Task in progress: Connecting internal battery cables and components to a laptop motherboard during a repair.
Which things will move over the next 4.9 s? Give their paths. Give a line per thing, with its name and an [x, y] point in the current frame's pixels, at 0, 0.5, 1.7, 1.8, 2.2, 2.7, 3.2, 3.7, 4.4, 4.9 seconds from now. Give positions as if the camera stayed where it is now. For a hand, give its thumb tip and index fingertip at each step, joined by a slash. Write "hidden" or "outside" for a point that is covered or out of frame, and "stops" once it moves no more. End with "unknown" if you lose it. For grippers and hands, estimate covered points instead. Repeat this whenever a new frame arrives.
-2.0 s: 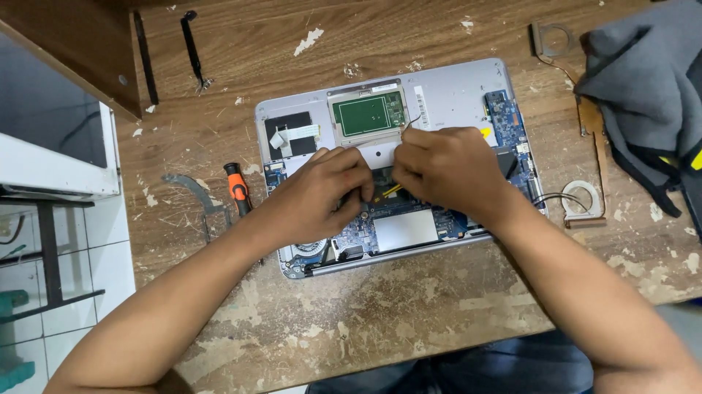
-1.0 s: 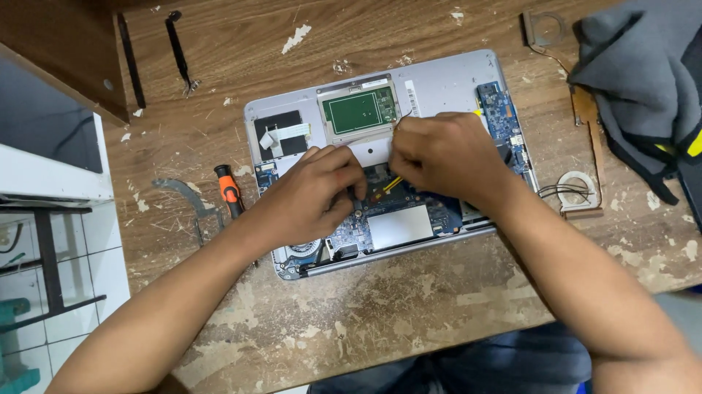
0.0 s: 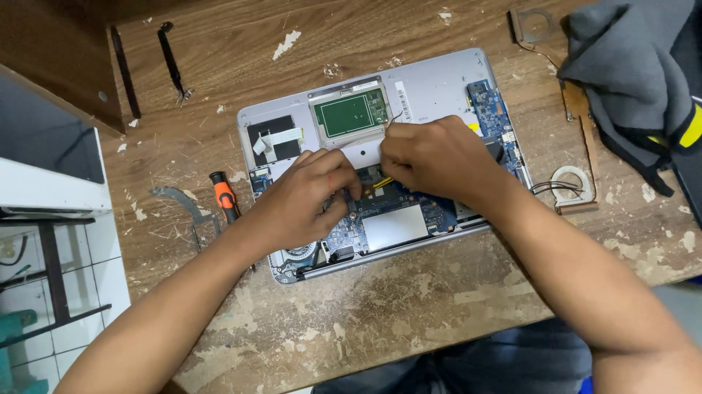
yellow toothbrush: [388, 181] [393, 187] [400, 184] [404, 183] [405, 183] [415, 172] [402, 173] [394, 182] [410, 174] [399, 177]
left hand: [339, 195]/[353, 199] [343, 194]/[353, 200] [346, 194]/[354, 200] [346, 194]/[353, 200] [346, 193]/[353, 199] [346, 194]/[352, 200] [346, 195]/[352, 201] [347, 195]/[356, 197] [349, 192]/[368, 183] [347, 191]/[370, 175]
right hand: [388, 151]/[403, 168] [394, 154]/[411, 171] [395, 149]/[422, 165] [400, 145]/[429, 162] [401, 145]/[429, 163] [416, 135]/[443, 147] [405, 137]/[426, 160] [397, 155]/[416, 170] [417, 146]/[436, 161] [403, 149]/[421, 166]

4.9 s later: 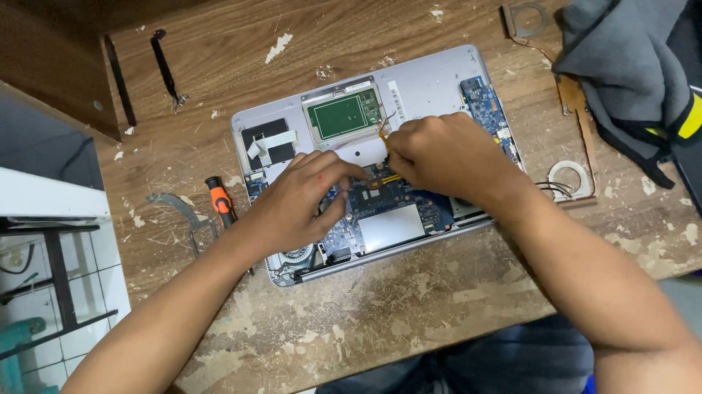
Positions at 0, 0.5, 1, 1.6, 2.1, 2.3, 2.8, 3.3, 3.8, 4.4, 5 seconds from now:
yellow toothbrush: [395, 177] [373, 185] [378, 195] [399, 189] [410, 172] [405, 168] [399, 171] [397, 172] [396, 172] [380, 182] [377, 194]
left hand: [342, 193]/[365, 176] [337, 194]/[362, 159] [351, 205]/[353, 205] [360, 204]/[366, 193] [359, 204]/[363, 191] [358, 205]/[362, 192] [356, 196]/[357, 193] [359, 197]/[351, 200] [356, 196]/[356, 198] [350, 188]/[342, 200] [355, 191]/[349, 198]
right hand: [398, 149]/[417, 165] [376, 163]/[385, 162] [377, 176]/[386, 176] [398, 157]/[418, 172] [415, 137]/[438, 152] [410, 130]/[435, 150] [394, 133]/[423, 157] [392, 134]/[420, 158] [392, 137]/[414, 158] [379, 149]/[390, 159] [374, 163]/[379, 167]

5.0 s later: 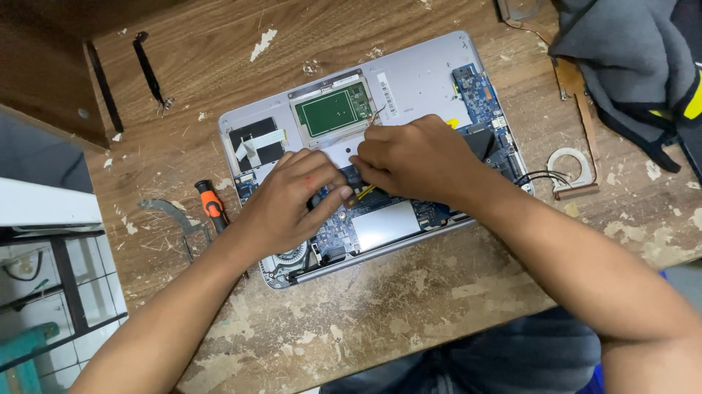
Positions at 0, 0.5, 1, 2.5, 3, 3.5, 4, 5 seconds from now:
yellow toothbrush: [369, 190] [361, 182] [368, 199] [376, 173] [364, 182] [371, 199] [398, 179] [403, 160]
left hand: [346, 189]/[340, 196] [335, 187]/[345, 184] [333, 189]/[343, 189] [332, 187]/[345, 186] [330, 187]/[345, 182] [332, 188]/[345, 185] [332, 189]/[346, 191] [334, 192]/[345, 194]
right hand: [364, 159]/[370, 163] [356, 152]/[363, 154] [361, 171]/[367, 172] [375, 143]/[386, 151] [368, 166]/[375, 164] [371, 178]/[379, 180] [388, 147]/[410, 154] [389, 126]/[430, 142]

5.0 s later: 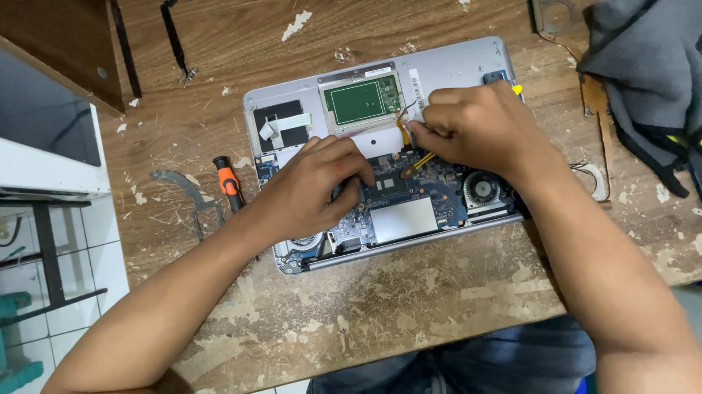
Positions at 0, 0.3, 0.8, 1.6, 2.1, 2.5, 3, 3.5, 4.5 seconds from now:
yellow toothbrush: [428, 158] [429, 175] [406, 181] [384, 173] [387, 189] [384, 177] [386, 189] [386, 172] [406, 163]
left hand: [357, 181]/[368, 185] [354, 181]/[367, 186] [355, 179]/[366, 185] [355, 179]/[368, 178] [364, 200]/[372, 192] [360, 188]/[366, 188] [363, 199]/[367, 196] [358, 181]/[361, 186] [368, 179]/[382, 181]
right hand: [417, 122]/[458, 142] [418, 144]/[457, 154] [397, 149]/[419, 159] [382, 141]/[392, 146] [389, 166]/[400, 171] [388, 155]/[397, 155] [389, 166]/[397, 169] [390, 147]/[400, 150] [409, 131]/[422, 147]

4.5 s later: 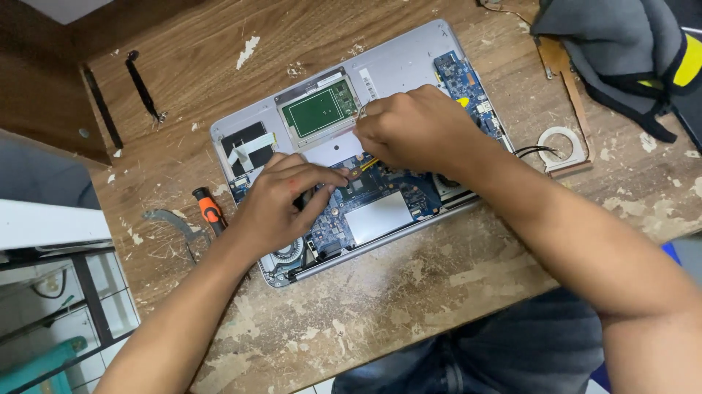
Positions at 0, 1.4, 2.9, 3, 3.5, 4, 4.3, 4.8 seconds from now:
yellow toothbrush: [373, 162] [372, 153] [374, 152] [374, 146] [376, 136] [380, 151] [390, 144] [396, 142]
left hand: [334, 184]/[347, 185] [334, 185]/[336, 183] [317, 188]/[335, 178] [314, 187]/[331, 180] stops
right hand: [369, 130]/[386, 143] [346, 154]/[374, 147] [347, 180]/[385, 148] [349, 167]/[382, 144] [350, 162]/[385, 137] [365, 182]/[388, 150] [377, 175]/[401, 140] [380, 175]/[409, 140]

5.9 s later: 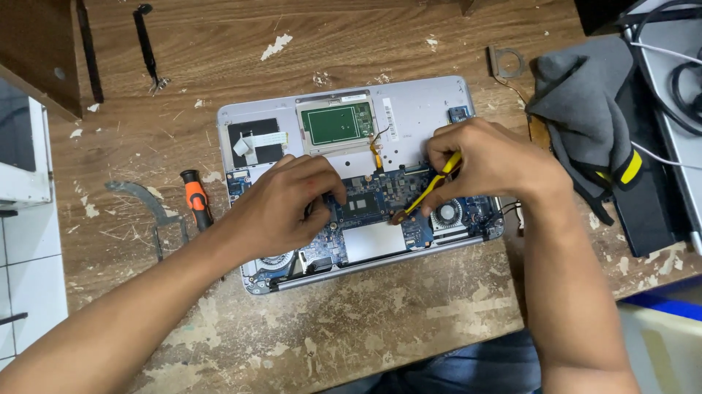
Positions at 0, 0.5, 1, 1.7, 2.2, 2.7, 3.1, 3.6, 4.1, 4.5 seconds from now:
yellow toothbrush: [435, 182] [426, 180] [416, 180] [403, 182] [399, 177] [422, 156] [415, 164] [410, 169] stops
right hand: [428, 208]/[445, 184] [415, 180]/[411, 170] [420, 181]/[414, 174] [407, 181]/[414, 173] [401, 177]/[409, 164] [412, 139]/[419, 145] [414, 155]/[411, 151] [410, 159]/[406, 159] stops

